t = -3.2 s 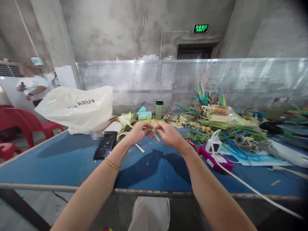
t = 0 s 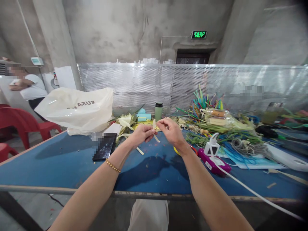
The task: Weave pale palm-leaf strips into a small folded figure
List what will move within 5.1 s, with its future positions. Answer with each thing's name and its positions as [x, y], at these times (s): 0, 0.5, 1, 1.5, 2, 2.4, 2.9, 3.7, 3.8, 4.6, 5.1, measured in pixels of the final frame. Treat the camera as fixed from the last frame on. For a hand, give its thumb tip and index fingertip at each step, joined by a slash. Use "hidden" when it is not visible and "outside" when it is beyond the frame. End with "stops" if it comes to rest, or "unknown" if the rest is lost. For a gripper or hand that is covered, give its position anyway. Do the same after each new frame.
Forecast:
left hand: [158, 130]/[155, 136] [159, 127]/[157, 132] [159, 127]/[159, 135] [156, 124]/[158, 134] [159, 129]/[160, 137] [160, 130]/[161, 138] [159, 130]/[157, 137] [152, 125]/[152, 130] [151, 123]/[150, 129] [157, 130]/[153, 135] [155, 127]/[151, 133]
right hand: [157, 124]/[157, 126] [158, 123]/[159, 127] [159, 123]/[160, 128] [158, 124]/[160, 128] [158, 124]/[161, 130] [160, 123]/[163, 129] [159, 122]/[161, 129] [163, 118]/[163, 127] [161, 119]/[161, 128] [153, 131]/[154, 136] [153, 129]/[156, 134]

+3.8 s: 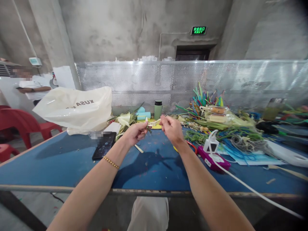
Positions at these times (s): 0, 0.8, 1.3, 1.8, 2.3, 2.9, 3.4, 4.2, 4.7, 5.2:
left hand: [149, 122]/[149, 128] [155, 128]/[152, 134] [153, 126]/[150, 131] [154, 129]/[152, 131] [154, 130]/[152, 128] [152, 129]/[151, 132] [152, 128]/[151, 130] [152, 127]/[151, 129] [152, 129]/[155, 126] [156, 127]/[155, 128]
right hand: [160, 117]/[159, 126] [152, 129]/[153, 134] [152, 128]/[155, 132] [163, 117]/[161, 120] [154, 127]/[154, 128] [153, 129]/[155, 130] [153, 128]/[156, 129] [153, 125]/[154, 127] [156, 123]/[158, 127] [154, 126]/[155, 125]

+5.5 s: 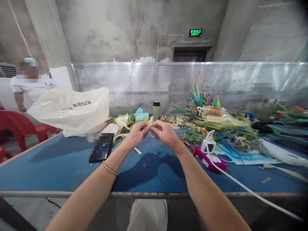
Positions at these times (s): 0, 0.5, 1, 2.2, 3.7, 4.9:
pale woven palm-leaf strips: [150, 126] [150, 127] [149, 127] [152, 132] [153, 127] [150, 127]
right hand: [151, 128]/[151, 130] [153, 130]/[153, 132] [153, 125]/[153, 128] [150, 124]/[153, 128] [151, 126]/[154, 130] [154, 126]/[151, 123]

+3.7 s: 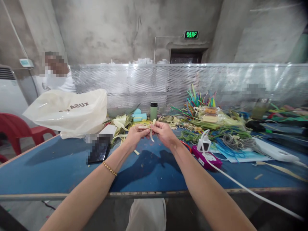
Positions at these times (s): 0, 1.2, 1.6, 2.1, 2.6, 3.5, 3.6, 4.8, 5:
left hand: [152, 131]/[150, 132] [149, 130]/[150, 129] [148, 130]/[150, 130] [146, 128]/[146, 128] [151, 131]/[148, 133] [148, 127]/[149, 128] [149, 128]/[150, 129] [150, 129]/[149, 128] [151, 131]/[151, 129]
right hand: [149, 126]/[152, 130] [152, 127]/[149, 124] [152, 129]/[148, 127] [153, 126]/[151, 125] [151, 128]/[149, 127] [150, 127]/[151, 132] [149, 128]/[151, 132] [150, 129]/[152, 133] [153, 125]/[150, 126]

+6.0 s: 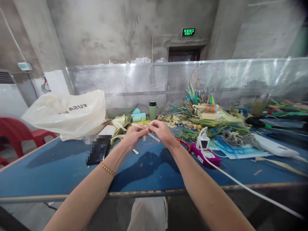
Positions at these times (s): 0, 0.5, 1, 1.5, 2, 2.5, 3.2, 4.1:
left hand: [150, 130]/[149, 131] [146, 128]/[146, 124] [146, 127]/[147, 126] [146, 127]/[146, 129] [150, 134]/[148, 138] [152, 137]/[148, 138] [149, 131]/[148, 132] [150, 130]/[149, 130]
right hand: [148, 125]/[149, 129] [146, 127]/[151, 135] [143, 130]/[147, 137] [151, 121]/[152, 129] [147, 129]/[149, 130] [144, 129]/[148, 130] [154, 119]/[154, 122] [147, 127]/[149, 132]

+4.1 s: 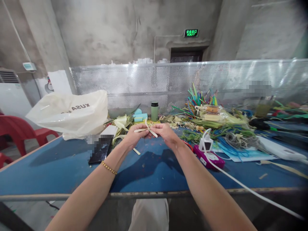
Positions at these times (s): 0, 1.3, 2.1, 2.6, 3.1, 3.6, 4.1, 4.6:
right hand: [149, 128]/[151, 133] [152, 122]/[151, 125] [154, 125]/[151, 120] [148, 127]/[149, 127] [149, 126]/[148, 127] [154, 122]/[151, 121] [149, 123]/[150, 127] [149, 128]/[150, 131]

